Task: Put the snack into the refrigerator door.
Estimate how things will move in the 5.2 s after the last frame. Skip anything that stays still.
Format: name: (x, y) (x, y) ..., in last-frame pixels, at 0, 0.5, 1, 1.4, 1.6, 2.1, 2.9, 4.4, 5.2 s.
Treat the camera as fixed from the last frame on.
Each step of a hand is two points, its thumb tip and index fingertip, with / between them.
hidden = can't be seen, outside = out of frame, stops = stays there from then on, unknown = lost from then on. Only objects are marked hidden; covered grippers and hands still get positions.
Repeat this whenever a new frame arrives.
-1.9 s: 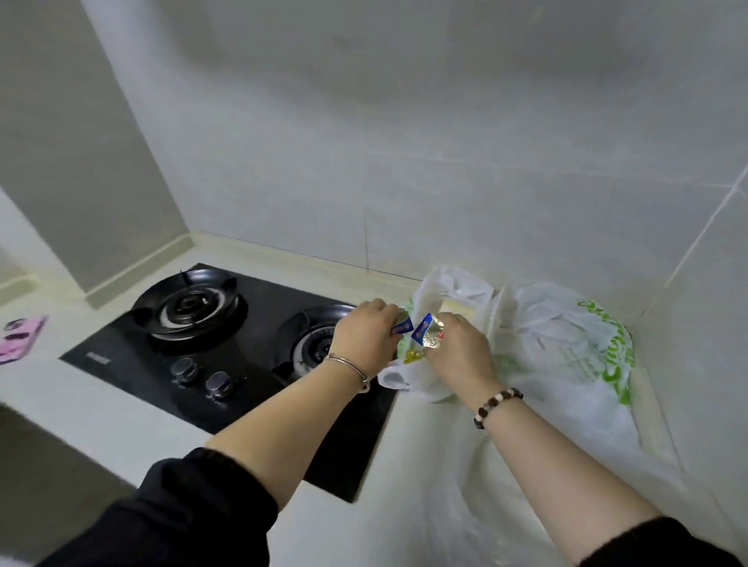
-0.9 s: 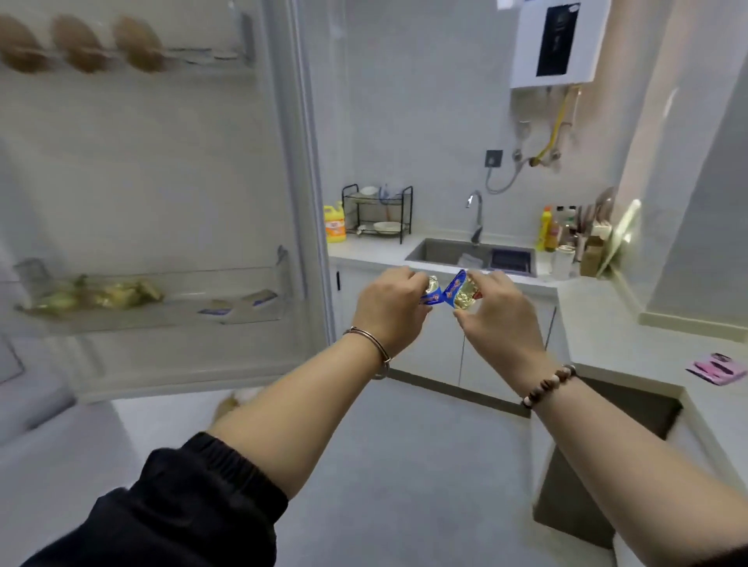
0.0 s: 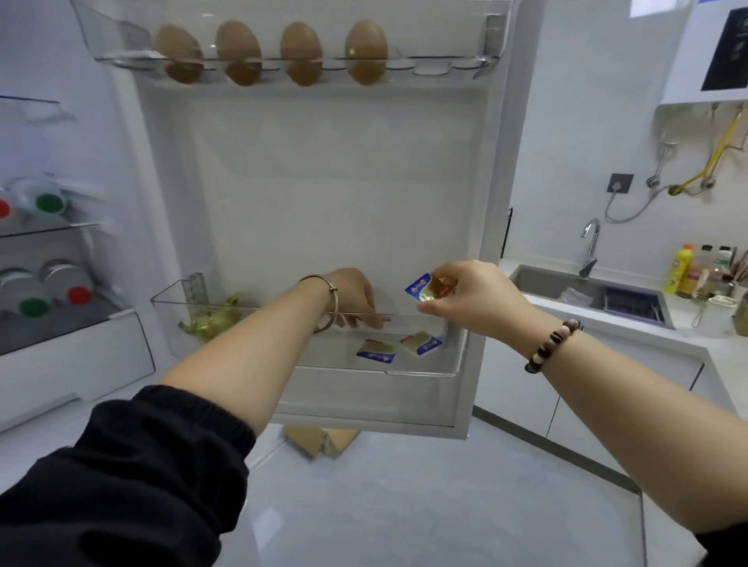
small blue and gold snack cup: (374, 318) (379, 340) (368, 337) stops
small blue and gold snack cup: (428, 288) (396, 325) (392, 325) (392, 326) stops
left hand: (383, 328)/(370, 320) (376, 340)/(358, 331) (365, 337)/(356, 336) (370, 312)/(356, 312) (357, 260)/(358, 269) (531, 294)/(543, 261) unknown
right hand: (419, 300)/(430, 280) (407, 332)/(407, 320) (385, 333)/(405, 328) (398, 316)/(412, 314) (407, 285)/(410, 287) (570, 311)/(582, 290) unknown

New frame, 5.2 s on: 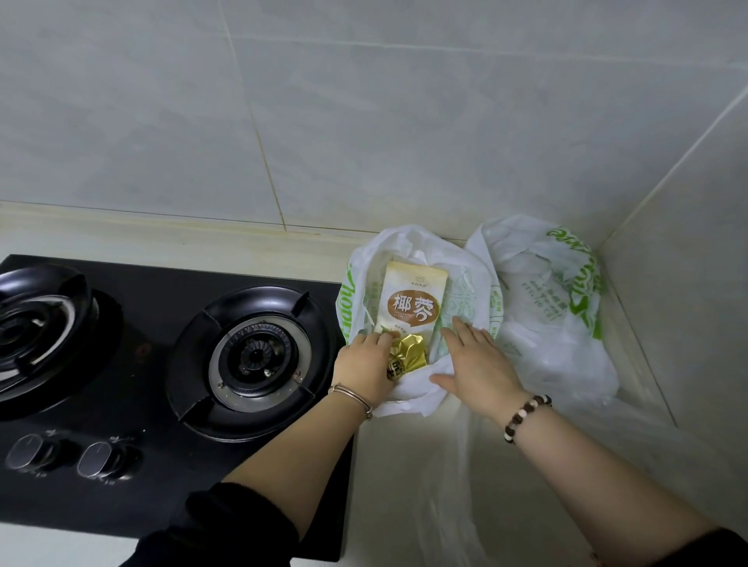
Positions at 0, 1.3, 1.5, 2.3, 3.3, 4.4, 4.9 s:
gold foil snack packets: (407, 354) (331, 301) (326, 299) hidden hidden hidden hidden
cream and brown shredded coconut pouch: (413, 304) (393, 299) (392, 283) hidden hidden hidden hidden
left hand: (392, 369)/(391, 336) (354, 324)/(320, 304) (352, 324)/(315, 305) unknown
right hand: (427, 370)/(442, 320) (410, 292)/(418, 295) (414, 269)/(432, 282) unknown

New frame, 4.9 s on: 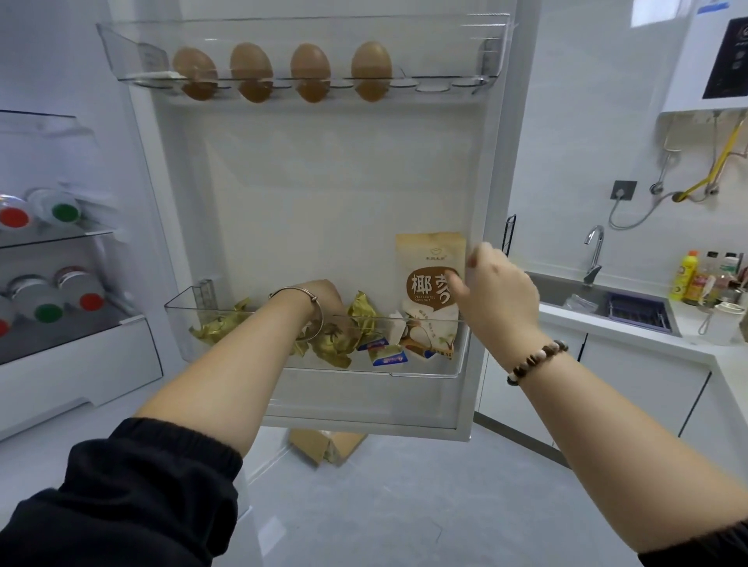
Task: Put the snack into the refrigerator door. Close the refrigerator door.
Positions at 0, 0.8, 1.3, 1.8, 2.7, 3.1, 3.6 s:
white refrigerator door: (333, 210) (391, 222) (394, 292) (126, 343) outside outside outside
left hand: (357, 334)/(336, 328) (406, 328)/(405, 352) (275, 490)/(289, 477) outside outside outside outside
right hand: (450, 267)/(472, 268) (460, 347)/(451, 335) (474, 470)/(427, 443) outside/(176, 525) outside outside outside

